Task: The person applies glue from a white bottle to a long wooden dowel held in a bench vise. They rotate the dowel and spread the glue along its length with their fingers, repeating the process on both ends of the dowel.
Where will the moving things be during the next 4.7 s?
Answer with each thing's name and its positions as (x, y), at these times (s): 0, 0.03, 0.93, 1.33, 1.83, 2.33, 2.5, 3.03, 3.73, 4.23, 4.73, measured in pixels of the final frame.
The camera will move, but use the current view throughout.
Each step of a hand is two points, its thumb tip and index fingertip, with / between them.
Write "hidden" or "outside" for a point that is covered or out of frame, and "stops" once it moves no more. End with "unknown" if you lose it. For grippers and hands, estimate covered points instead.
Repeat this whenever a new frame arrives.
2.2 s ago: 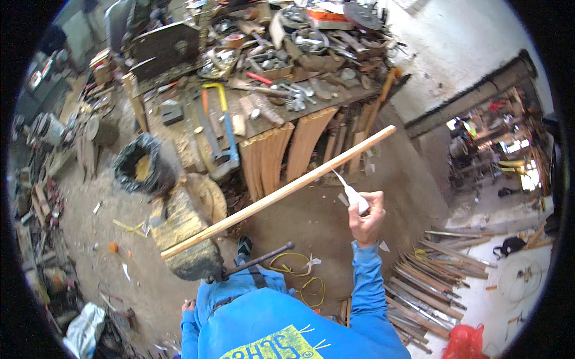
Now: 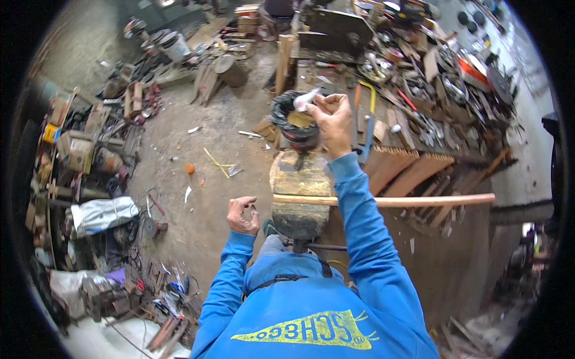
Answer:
long wooden dowel: (386, 202) (386, 202) (420, 190) (427, 152) (376, 151) (359, 209) (369, 208) (340, 198) (391, 199) (378, 207) (382, 207)
white glue bottle: (305, 101) (302, 106) hidden hidden hidden hidden hidden hidden (301, 122) stops
metal vise handle: (327, 247) (327, 247) (330, 244) (319, 243) (304, 242) (287, 240) stops
left hand: (252, 213)/(252, 200) (255, 213)/(256, 199) (349, 197)/(349, 192) (352, 195)/(355, 180) (234, 224)/(271, 207) (222, 193)/(232, 182) (190, 182)/(193, 175) (255, 204)/(265, 188) (254, 205)/(261, 184) (282, 235)/(274, 200) (272, 223)/(275, 199)
right hand: (310, 98)/(325, 97) (323, 107)/(335, 106) (342, 259)/(338, 239) (326, 270)/(319, 266) (451, 190)/(459, 153) (406, 221)/(401, 212) (419, 229)/(414, 219) (369, 203)/(365, 197) (433, 212)/(428, 206) (427, 209)/(421, 201) (425, 205)/(420, 200)

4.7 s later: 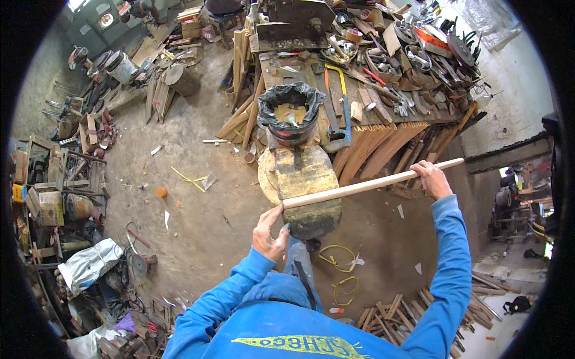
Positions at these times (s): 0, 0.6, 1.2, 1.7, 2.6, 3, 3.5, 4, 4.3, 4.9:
long wooden dowel: (375, 184) (342, 109) (204, 78) (192, 221) (205, 222) (199, 222) (197, 224) (202, 220) stops
metal vise handle: (300, 243) (300, 243) (300, 243) (300, 243) (307, 238) (348, 253) (312, 247) (281, 246) (359, 236) (301, 266)
left hand: (284, 231)/(281, 205) (293, 242)/(255, 195) (199, 192)/(189, 174) (164, 235)/(169, 222) (175, 236)/(180, 222) (174, 233)/(180, 218) stops
right hand: (421, 174)/(415, 170) (408, 212)/(407, 197) (280, 249)/(283, 244) (339, 239)/(339, 233) (314, 233)/(303, 229) (351, 255)/(352, 245) (307, 246)/(316, 240) (284, 240)/(279, 238) (375, 241)/(366, 228) (320, 263)/(306, 253)

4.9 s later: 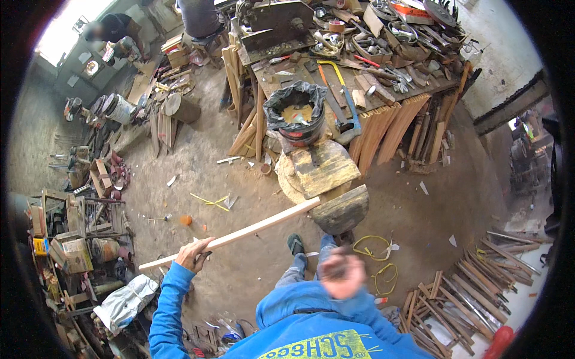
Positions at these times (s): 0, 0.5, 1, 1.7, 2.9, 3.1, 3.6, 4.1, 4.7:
white glue bottle: hidden hidden hidden hidden (298, 118) (298, 118) (298, 118) (298, 118) (293, 95)
metal vise handle: (340, 260) (372, 217) stops
right hand: (357, 254)/(341, 247) (393, 198)/(395, 192) (328, 117)/(323, 112) (288, 117)/(286, 113) (326, 202)/(326, 197) (319, 210)/(314, 205) (297, 239)/(300, 212) (353, 123)/(347, 112) (296, 86)/(291, 86)

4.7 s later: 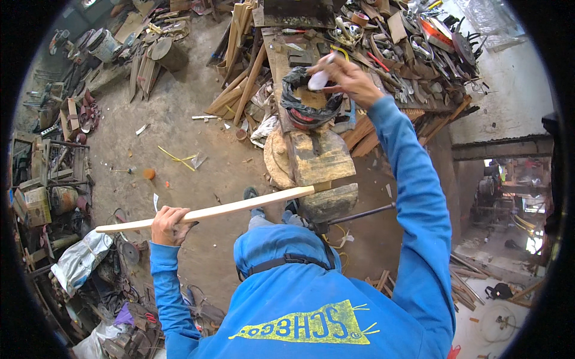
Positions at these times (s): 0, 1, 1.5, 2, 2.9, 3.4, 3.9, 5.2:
long wooden dowel: (205, 213) (218, 210) (214, 211) (215, 210) (217, 210) (209, 213) stops
white glue bottle: (319, 79) (331, 233) (340, 226) (341, 222) (348, 223) (384, 180) (303, 94) (300, 97)
right hand: (326, 72)/(317, 68) (327, 237)/(338, 230) (337, 227)/(344, 222) (338, 224)/(345, 221) (343, 224)/(348, 222) (382, 179)/(384, 178) (309, 103)/(309, 97) (318, 196)/(311, 187)

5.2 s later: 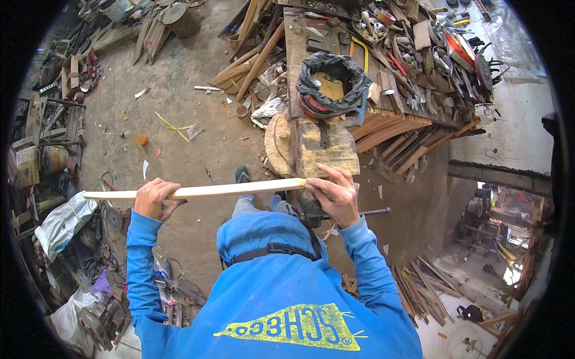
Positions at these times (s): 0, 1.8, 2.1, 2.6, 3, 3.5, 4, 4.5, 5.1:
metal vise handle: (367, 213) (351, 215) (349, 214) (350, 204) hidden hidden hidden hidden (324, 222)
right hand: (317, 190)/(312, 180) (365, 209)/(379, 207) (359, 216)/(373, 209) (348, 211)/(350, 200) (362, 201)/(363, 205) (290, 206)/(303, 182) (301, 202)/(314, 180) (332, 193)/(341, 179) (321, 227)/(327, 227)

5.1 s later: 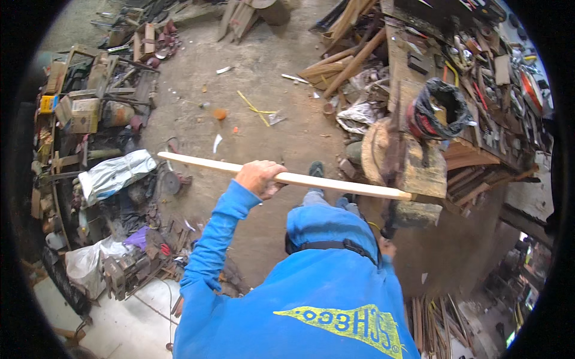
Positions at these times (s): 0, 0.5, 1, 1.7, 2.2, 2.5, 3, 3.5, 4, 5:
long wooden dowel: (284, 178) (294, 178) (294, 178) (294, 177) (295, 178) (296, 178) (299, 180) (300, 184) (298, 181) (286, 213)
metal vise handle: (386, 235) (380, 233) hidden hidden hidden hidden hidden (363, 215) stops
left hand: (281, 184)/(281, 172) (279, 183)/(281, 171) (280, 186)/(284, 170) (279, 185)/(281, 169) (277, 183)/(282, 170) (276, 182)/(283, 171) (276, 184)/(284, 171) (276, 187)/(288, 173) (278, 185)/(289, 173) (276, 201)/(284, 186)
right hand: (382, 239)/(387, 241) (388, 230)/(379, 227) (421, 225)/(411, 226) (419, 229)/(413, 226) (411, 225)/(407, 223) (409, 220)/(406, 216) (385, 250)/(389, 246) (331, 234)/(330, 213) (395, 220)/(417, 204) (310, 253)/(305, 226)

